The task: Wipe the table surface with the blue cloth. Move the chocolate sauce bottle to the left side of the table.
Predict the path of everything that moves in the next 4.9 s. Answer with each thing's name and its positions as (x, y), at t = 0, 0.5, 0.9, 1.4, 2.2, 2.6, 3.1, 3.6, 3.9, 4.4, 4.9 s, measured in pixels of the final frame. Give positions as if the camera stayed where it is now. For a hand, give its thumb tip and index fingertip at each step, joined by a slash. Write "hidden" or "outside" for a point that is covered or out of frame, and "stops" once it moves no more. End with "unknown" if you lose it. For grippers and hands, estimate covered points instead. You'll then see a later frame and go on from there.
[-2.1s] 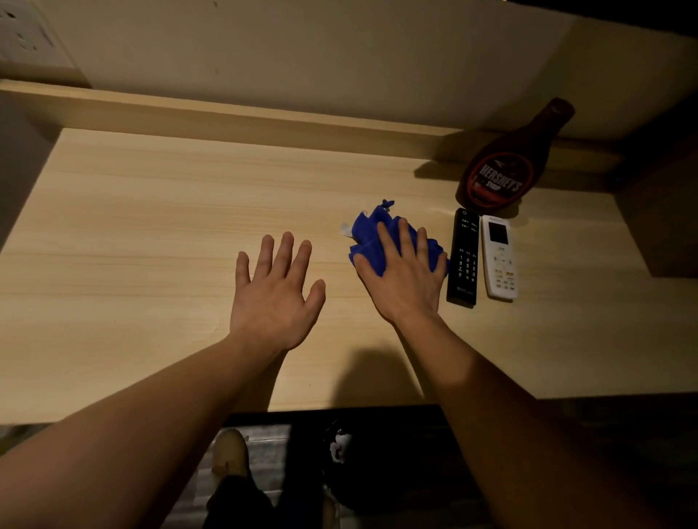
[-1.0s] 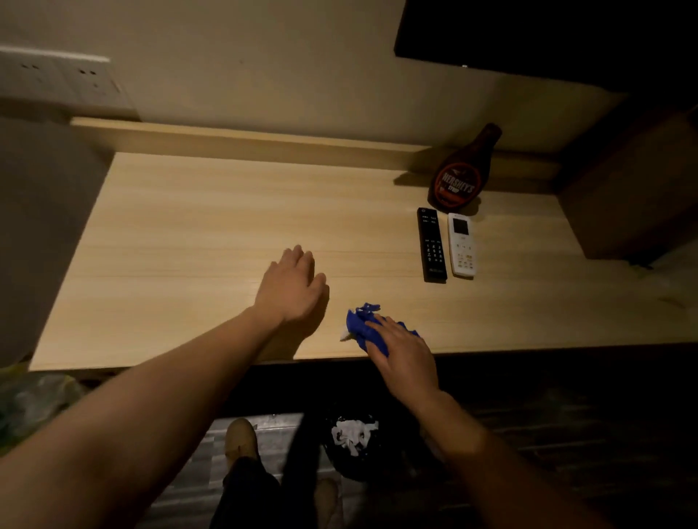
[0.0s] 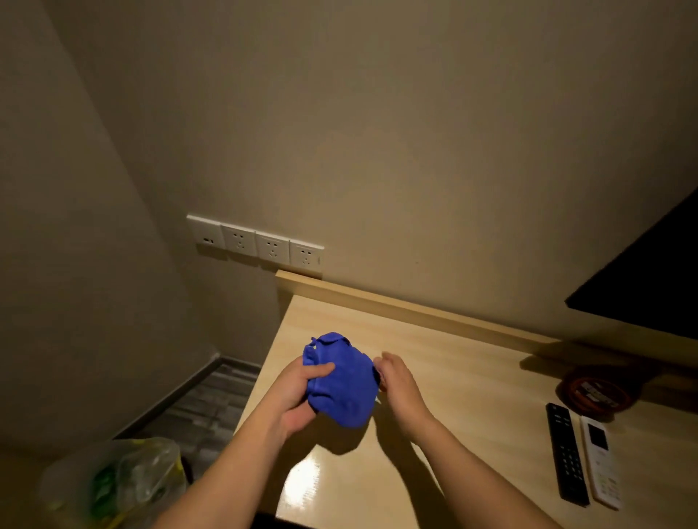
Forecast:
blue cloth: (342, 381) (322, 334) (327, 333) (330, 333) (310, 323) stops
brown chocolate sauce bottle: (603, 390) (603, 390) (603, 390) (603, 390) (603, 390) (602, 388) (596, 387) (511, 351) (440, 323) (383, 306) (371, 301)
left hand: (339, 369)/(343, 354) (303, 310)/(303, 305) (307, 313)/(300, 299) (328, 322)/(324, 300) (552, 376)/(537, 358) (590, 390)/(582, 369) (589, 381)/(585, 374) (503, 350)/(501, 335) (432, 325)/(429, 313) (374, 309)/(373, 299) (359, 302)/(360, 289)
right hand: (371, 359)/(371, 360) (336, 315)/(334, 314) (336, 328)/(344, 311) (338, 334)/(357, 311) (603, 411)/(617, 407) (637, 410)/(653, 394) (625, 397)/(626, 387) (526, 357)/(526, 337) (452, 327)/(453, 310) (394, 308)/(395, 294) (379, 303)/(382, 288)

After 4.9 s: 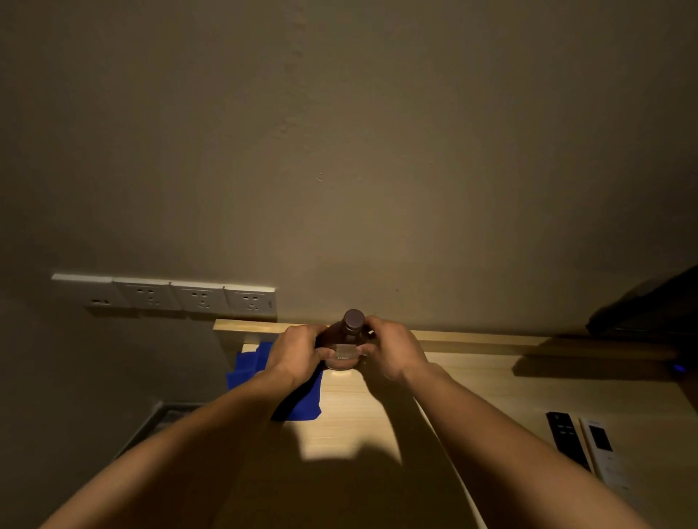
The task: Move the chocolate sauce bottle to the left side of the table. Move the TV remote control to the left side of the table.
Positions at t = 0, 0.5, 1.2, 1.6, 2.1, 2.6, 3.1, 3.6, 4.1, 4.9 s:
black TV remote: (567, 440) (567, 440) (567, 440) (570, 458) (557, 462) (465, 436) (358, 430) (333, 419) stops
left hand: (332, 349)/(330, 330) (329, 353)/(314, 330) (450, 527)/(419, 467) outside/(428, 484) outside/(426, 484) (408, 506)/(374, 455) (307, 505)/(266, 471) (307, 512)/(271, 478) (306, 506)/(268, 473) outside/(431, 489)
right hand: (358, 345)/(357, 324) (368, 361)/(375, 324) (557, 470)/(563, 460) (584, 488)/(597, 488) (564, 487)/(573, 489) (468, 462)/(482, 466) (357, 450)/(373, 452) (332, 439)/(342, 434) (332, 438)/(334, 430) (543, 473)/(549, 463)

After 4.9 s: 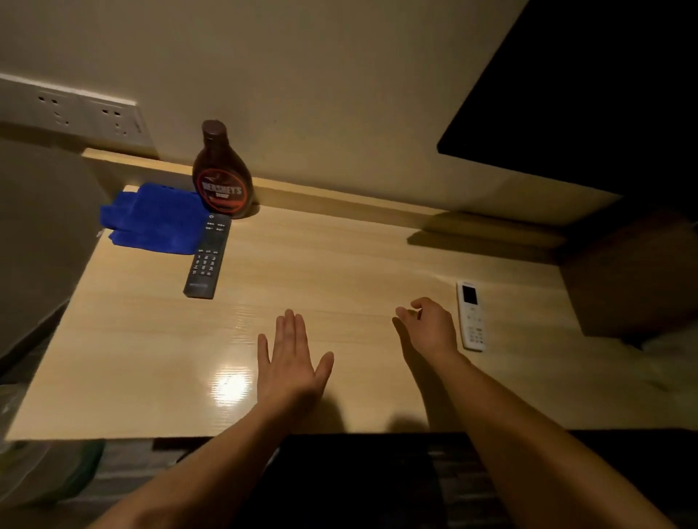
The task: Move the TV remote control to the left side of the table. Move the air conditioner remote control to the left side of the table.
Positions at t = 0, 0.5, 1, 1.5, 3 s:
white air conditioner remote: (470, 315) (470, 314) (457, 317) (363, 295) (237, 253)
left hand: (328, 349)/(294, 313) (356, 346)/(322, 312) (355, 347)/(322, 312) (313, 326)/(298, 299) (193, 317)/(148, 293)
right hand: (399, 306)/(412, 304) (469, 323)/(481, 333) (453, 328)/(462, 332) (360, 309)/(368, 313) (230, 261)/(247, 267)

